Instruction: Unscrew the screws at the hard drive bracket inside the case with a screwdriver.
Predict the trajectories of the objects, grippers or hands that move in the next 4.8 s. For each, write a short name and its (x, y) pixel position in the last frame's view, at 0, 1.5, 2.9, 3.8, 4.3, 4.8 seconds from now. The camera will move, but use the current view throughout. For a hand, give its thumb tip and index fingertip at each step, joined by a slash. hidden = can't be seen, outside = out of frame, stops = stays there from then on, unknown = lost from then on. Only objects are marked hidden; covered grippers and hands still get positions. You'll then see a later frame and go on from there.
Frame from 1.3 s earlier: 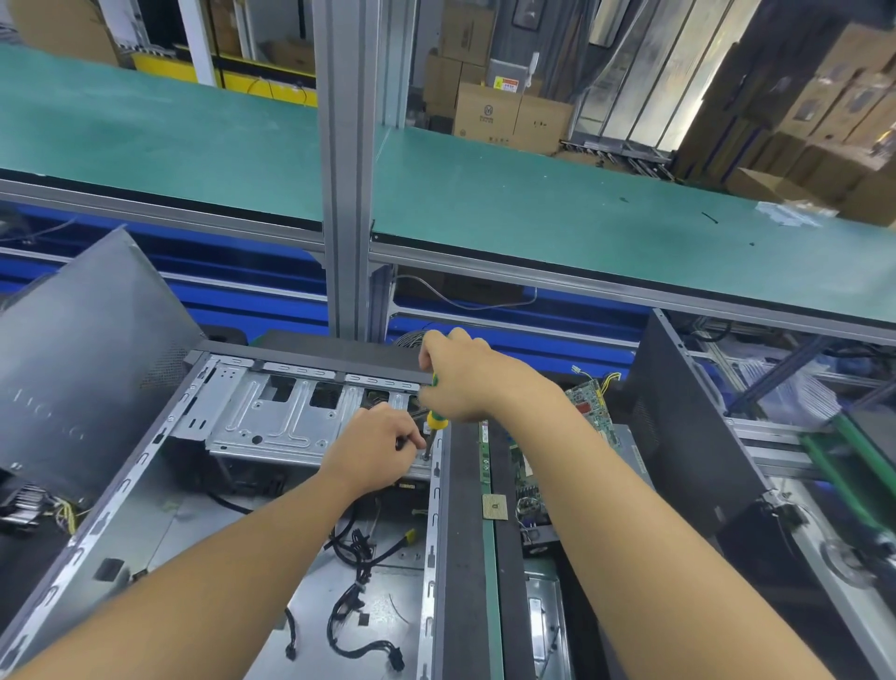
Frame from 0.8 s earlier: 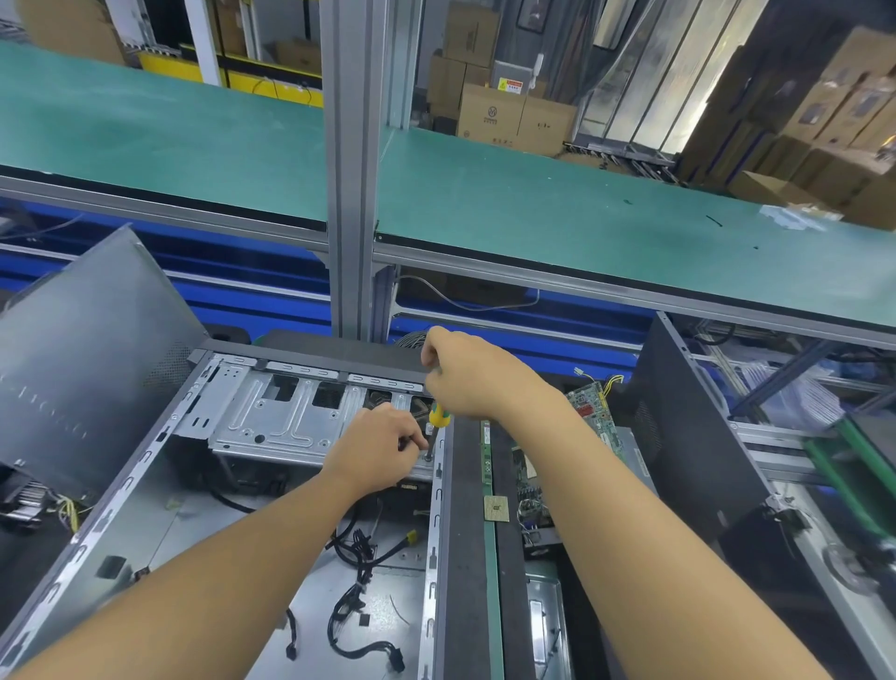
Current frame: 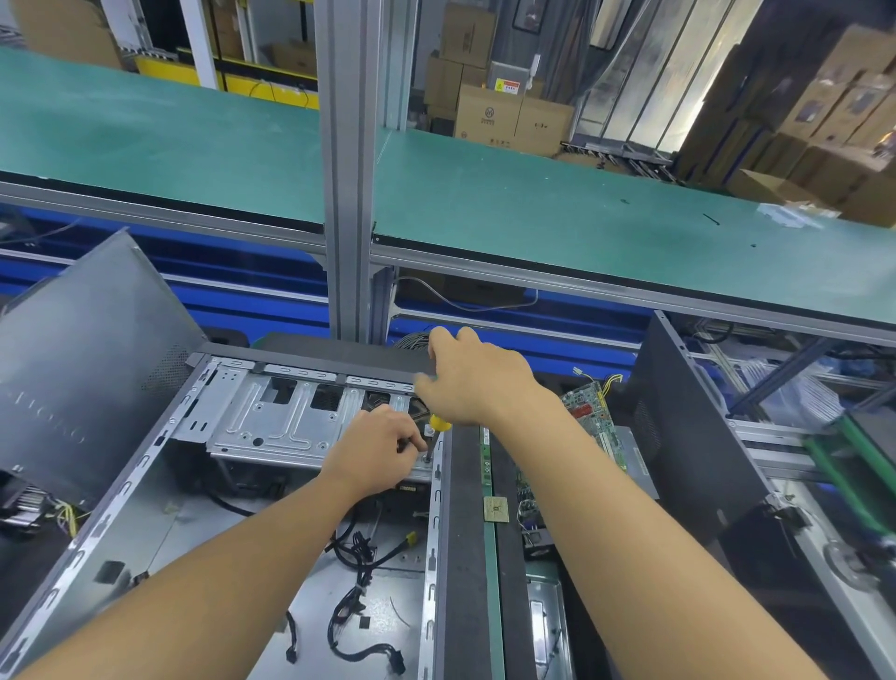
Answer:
left hand: (413, 442)/(424, 455) (418, 458)/(425, 458) (418, 456)/(426, 458) (418, 457)/(424, 457) (419, 458)/(426, 459) (427, 460)/(428, 455)
right hand: (418, 371)/(439, 354) (423, 375)/(433, 359) (434, 348)/(449, 342) (415, 375)/(433, 353) (416, 373)/(429, 355) (425, 373)/(427, 363)

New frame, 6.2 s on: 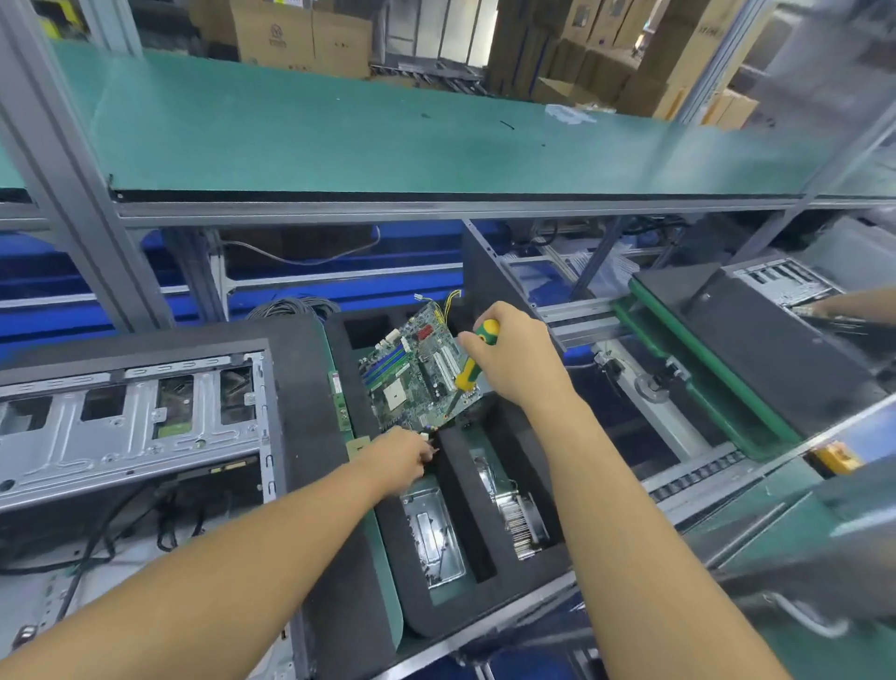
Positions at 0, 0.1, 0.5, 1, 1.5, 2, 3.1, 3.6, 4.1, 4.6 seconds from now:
green and yellow screwdriver: (470, 370) (461, 360) (335, 320) (164, 353) (135, 368) (123, 370) (89, 390) (86, 393) (90, 393) (95, 394)
left hand: (414, 462)/(423, 470) (412, 443)/(410, 458) (264, 374)/(293, 378) (147, 425)/(183, 407) (155, 436)/(170, 425) (153, 436)/(167, 427) (131, 458)/(161, 434) (132, 453)/(162, 437) (137, 448)/(163, 436) (142, 449)/(165, 436)
right hand: (465, 329)/(479, 329) (457, 318)/(472, 318) (338, 257)/(349, 264) (155, 299)/(171, 307) (108, 311)/(132, 314) (87, 321)/(117, 318) (88, 365)/(73, 345) (72, 357)/(79, 335) (67, 329)/(91, 327) (63, 328)/(96, 328)

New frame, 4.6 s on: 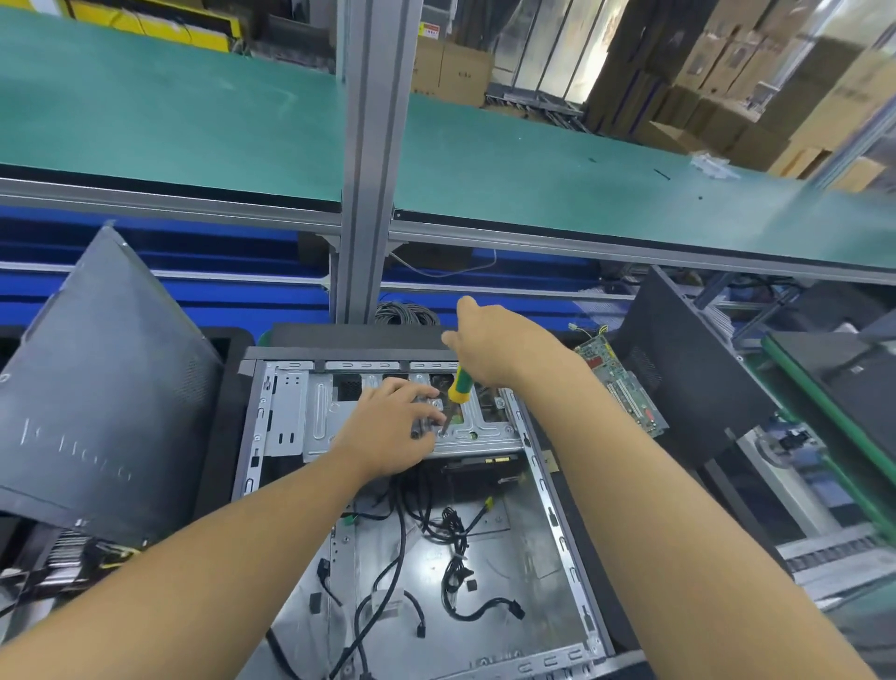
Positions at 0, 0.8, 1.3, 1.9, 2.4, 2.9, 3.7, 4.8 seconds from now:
right hand: (447, 331)/(467, 334) (453, 363)/(452, 343) (455, 350)/(461, 344) (463, 352)/(464, 346) (466, 337)/(475, 339) (460, 332)/(474, 339) (454, 344)/(458, 333) (455, 329)/(477, 337)

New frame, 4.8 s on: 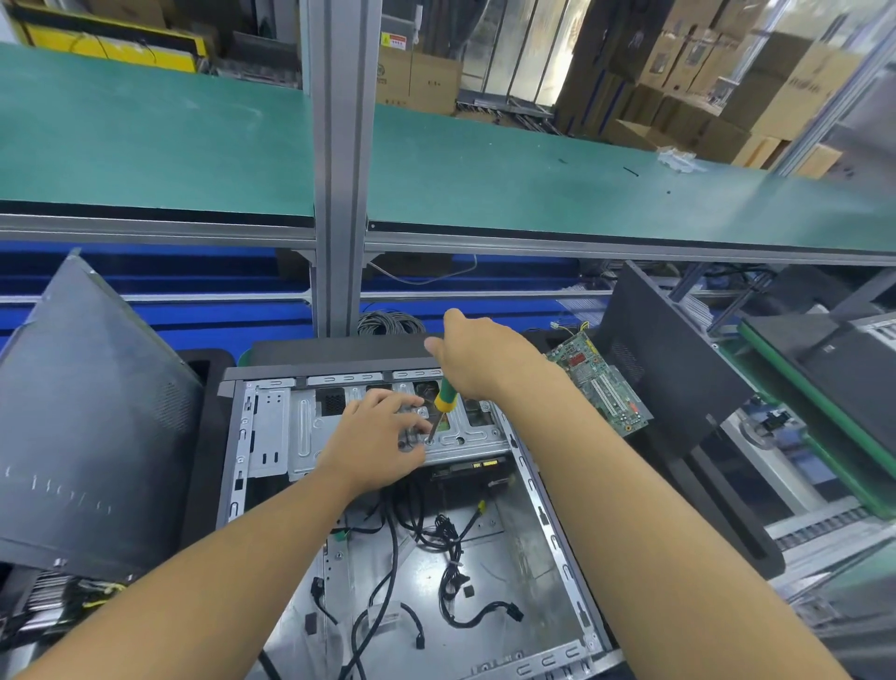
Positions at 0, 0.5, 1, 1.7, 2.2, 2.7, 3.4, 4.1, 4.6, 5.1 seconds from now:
green and yellow screwdriver: (447, 395) (448, 395) (449, 398) (442, 396) (442, 397) (444, 391) (549, 356) (698, 412) (657, 357) (531, 355)
left hand: (422, 444)/(429, 431) (422, 445)/(428, 432) (421, 445)/(428, 433) (420, 446)/(427, 434) (422, 444)/(430, 428) (438, 435)/(430, 428) (514, 419)/(518, 425) (610, 498)/(605, 503) (588, 409)/(598, 416) (488, 398)/(493, 393)
right hand: (432, 336)/(455, 342) (436, 336)/(459, 338) (429, 333)/(455, 339) (438, 361)/(434, 348) (437, 363)/(431, 351) (439, 343)/(442, 339) (564, 313)/(566, 312) (706, 375)/(709, 373) (670, 313)/(681, 321) (541, 311)/(544, 321)

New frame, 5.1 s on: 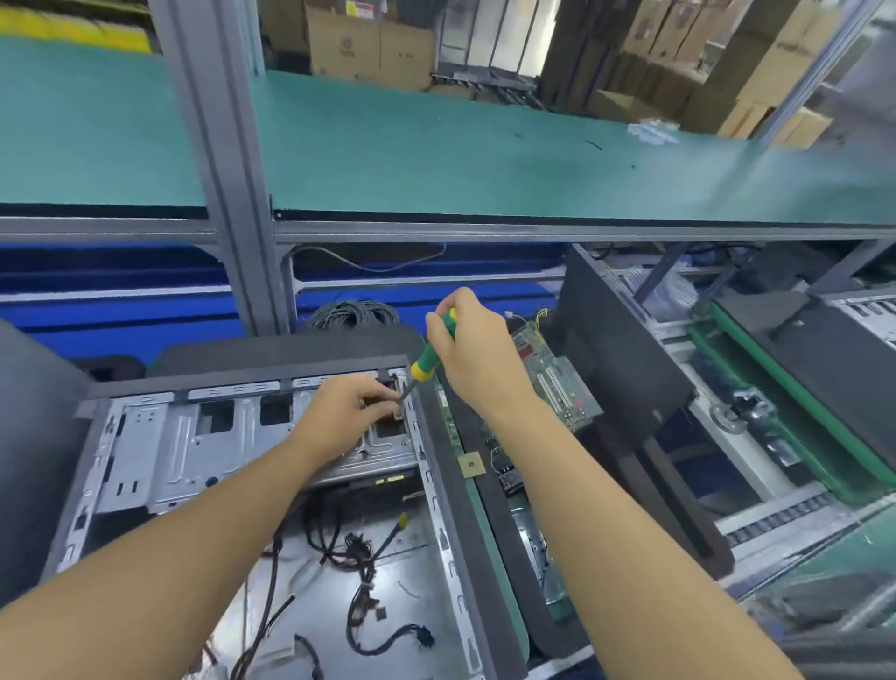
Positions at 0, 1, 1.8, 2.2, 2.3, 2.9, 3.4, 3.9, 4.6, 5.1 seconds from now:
green and yellow screwdriver: (426, 362) (415, 363) (406, 365) (406, 367) (408, 368) (406, 372) (410, 372) (403, 378) (408, 379) (411, 380)
left hand: (398, 405)/(403, 400) (397, 400)/(406, 401) (386, 412)/(397, 407) (394, 408)/(400, 407) (395, 406)/(399, 404) (364, 401)/(389, 398) (377, 405)/(394, 406) stops
right hand: (433, 311)/(441, 322) (402, 316)/(426, 323) (386, 319)/(421, 311) (390, 322)/(424, 316) (392, 321)/(427, 316) (391, 327)/(415, 318) (388, 325)/(421, 325) (387, 331)/(415, 326) (387, 321)/(427, 319) (389, 340)/(421, 323)

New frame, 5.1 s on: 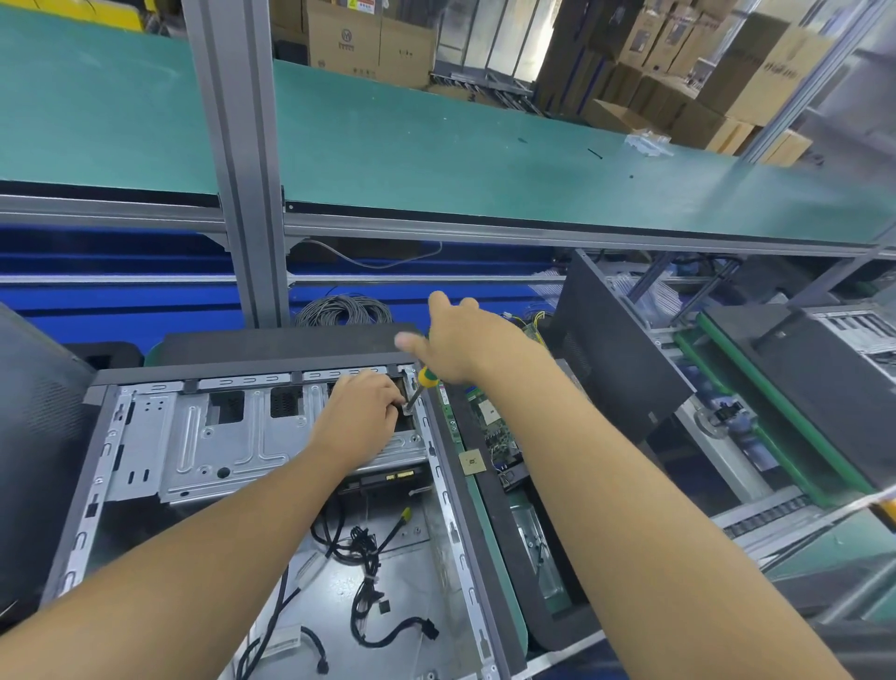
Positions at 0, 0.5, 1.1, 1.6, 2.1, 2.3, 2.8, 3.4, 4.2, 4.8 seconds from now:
right hand: (408, 336)/(438, 321) (420, 348)/(424, 328) (412, 350)/(424, 327) (420, 347)/(426, 330) (431, 349)/(422, 331) (405, 317)/(442, 311) (393, 323)/(431, 314) (406, 344)/(422, 324) (400, 322)/(427, 318) (401, 319)/(428, 320)

